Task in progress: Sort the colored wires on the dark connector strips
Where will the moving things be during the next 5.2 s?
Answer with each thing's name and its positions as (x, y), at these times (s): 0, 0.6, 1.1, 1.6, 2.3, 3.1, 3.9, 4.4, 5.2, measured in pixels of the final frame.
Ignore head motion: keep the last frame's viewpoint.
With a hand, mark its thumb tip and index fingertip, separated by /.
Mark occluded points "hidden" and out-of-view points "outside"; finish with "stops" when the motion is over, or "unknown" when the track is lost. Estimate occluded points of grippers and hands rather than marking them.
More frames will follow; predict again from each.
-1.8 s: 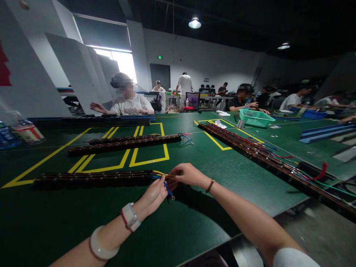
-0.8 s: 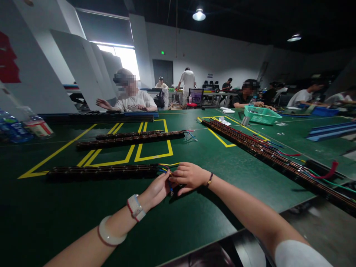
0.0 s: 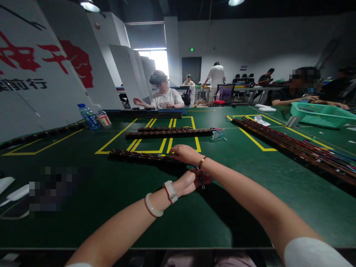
left hand: (204, 171)/(208, 172) (201, 169)/(206, 171) (199, 175)/(198, 185) (200, 175)/(192, 181) (192, 164)/(184, 157) (199, 170)/(199, 176) (197, 166)/(202, 169) (197, 167)/(201, 170) (210, 186)/(204, 188)
right hand: (172, 157)/(170, 155) (200, 153)/(196, 149) (208, 164)/(206, 164) (209, 163)/(207, 163) (209, 164)/(207, 163) (208, 167)/(205, 169) (203, 185)/(197, 173) (209, 176)/(203, 173) (211, 167)/(208, 159)

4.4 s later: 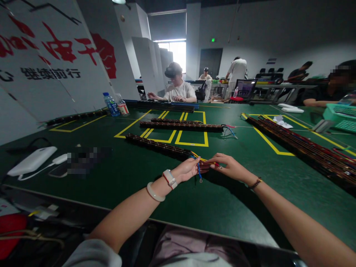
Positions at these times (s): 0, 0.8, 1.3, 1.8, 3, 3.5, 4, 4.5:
left hand: (201, 159)/(205, 162) (212, 178)/(206, 179) unknown
right hand: (212, 168)/(206, 165) (215, 160)/(213, 152) (186, 207)/(177, 194) (200, 176)/(197, 164) (206, 157)/(206, 161) (207, 153)/(209, 154) (208, 154)/(208, 151) (209, 158)/(205, 157)

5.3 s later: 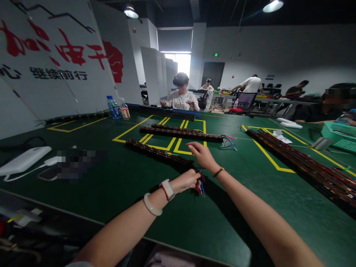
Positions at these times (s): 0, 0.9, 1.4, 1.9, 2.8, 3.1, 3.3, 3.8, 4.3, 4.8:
short dark connector strip with colored wires: (159, 154) (161, 156) (160, 155) (159, 153) (166, 138) stops
long dark connector strip with blue and yellow-green wires: hidden hidden hidden hidden hidden hidden hidden (318, 181) (319, 177) (311, 175)
left hand: (204, 172)/(204, 181) (206, 177)/(200, 183) (202, 180)/(196, 186) (199, 174)/(193, 182) (200, 172)/(194, 178) (200, 172)/(194, 178) (199, 171)/(194, 178) (199, 168)/(193, 177) stops
right hand: (189, 147)/(186, 146) (209, 164)/(204, 161) (199, 167)/(196, 158) (191, 160)/(192, 150) (184, 143)/(187, 138) (187, 141)/(191, 134) (216, 138)/(220, 132) (324, 191)/(342, 193) (322, 184)/(349, 193) (311, 185)/(335, 193)

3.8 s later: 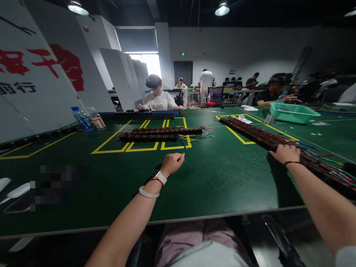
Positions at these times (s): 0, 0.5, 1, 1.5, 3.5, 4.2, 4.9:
long dark connector strip with blue and yellow-green wires: (267, 145) (267, 142) (263, 142) (258, 141) (145, 150) (154, 155) (131, 152)
left hand: (184, 156)/(181, 164) (184, 155)/(181, 164) (184, 155)/(181, 164) (184, 155)/(182, 164) (178, 154)/(174, 145) (185, 157)/(187, 154) (156, 146)/(156, 149)
right hand: (270, 150)/(280, 149) (269, 146)/(283, 147) (264, 148)/(277, 150) (265, 146)/(275, 146) (170, 146)/(169, 147) (223, 164)/(225, 164) (189, 158)/(191, 162)

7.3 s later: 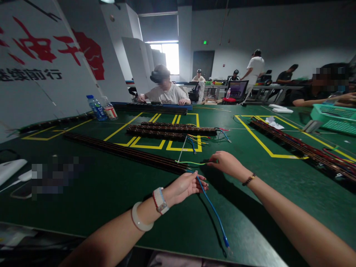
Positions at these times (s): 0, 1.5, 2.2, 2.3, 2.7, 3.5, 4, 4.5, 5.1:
left hand: (198, 172)/(204, 179) (202, 172)/(208, 188) (197, 171)/(199, 175) (197, 171)/(200, 175) (197, 168)/(204, 177) (200, 174)/(201, 187) (200, 178)/(193, 190) (213, 198)/(201, 209) (198, 170)/(204, 176)
right hand: (208, 163)/(210, 163) (200, 176)/(200, 177) (198, 178)/(204, 179) (199, 181)/(206, 180) (209, 168)/(212, 169) (205, 163)/(207, 161) (203, 167)/(203, 164) (197, 181)/(199, 169) (200, 177)/(200, 178)

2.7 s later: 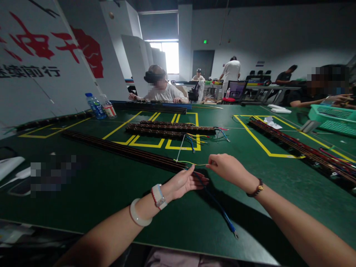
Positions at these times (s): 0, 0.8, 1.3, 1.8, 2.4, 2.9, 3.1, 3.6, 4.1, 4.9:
left hand: (195, 166)/(203, 176) (199, 172)/(199, 185) (198, 176)/(192, 188) (211, 196)/(200, 207) (197, 168)/(202, 175) (196, 170)/(199, 174) (197, 169)/(201, 175) (197, 170)/(202, 178) (200, 171)/(203, 179) (202, 177)/(194, 190)
right hand: (208, 166)/(211, 168) (204, 162)/(205, 160) (202, 166)/(201, 163) (196, 180)/(198, 168) (199, 176)/(198, 177) (197, 177)/(204, 178) (204, 180)/(205, 180) (207, 162)/(206, 164) (206, 159)/(204, 158) (197, 171)/(196, 161)

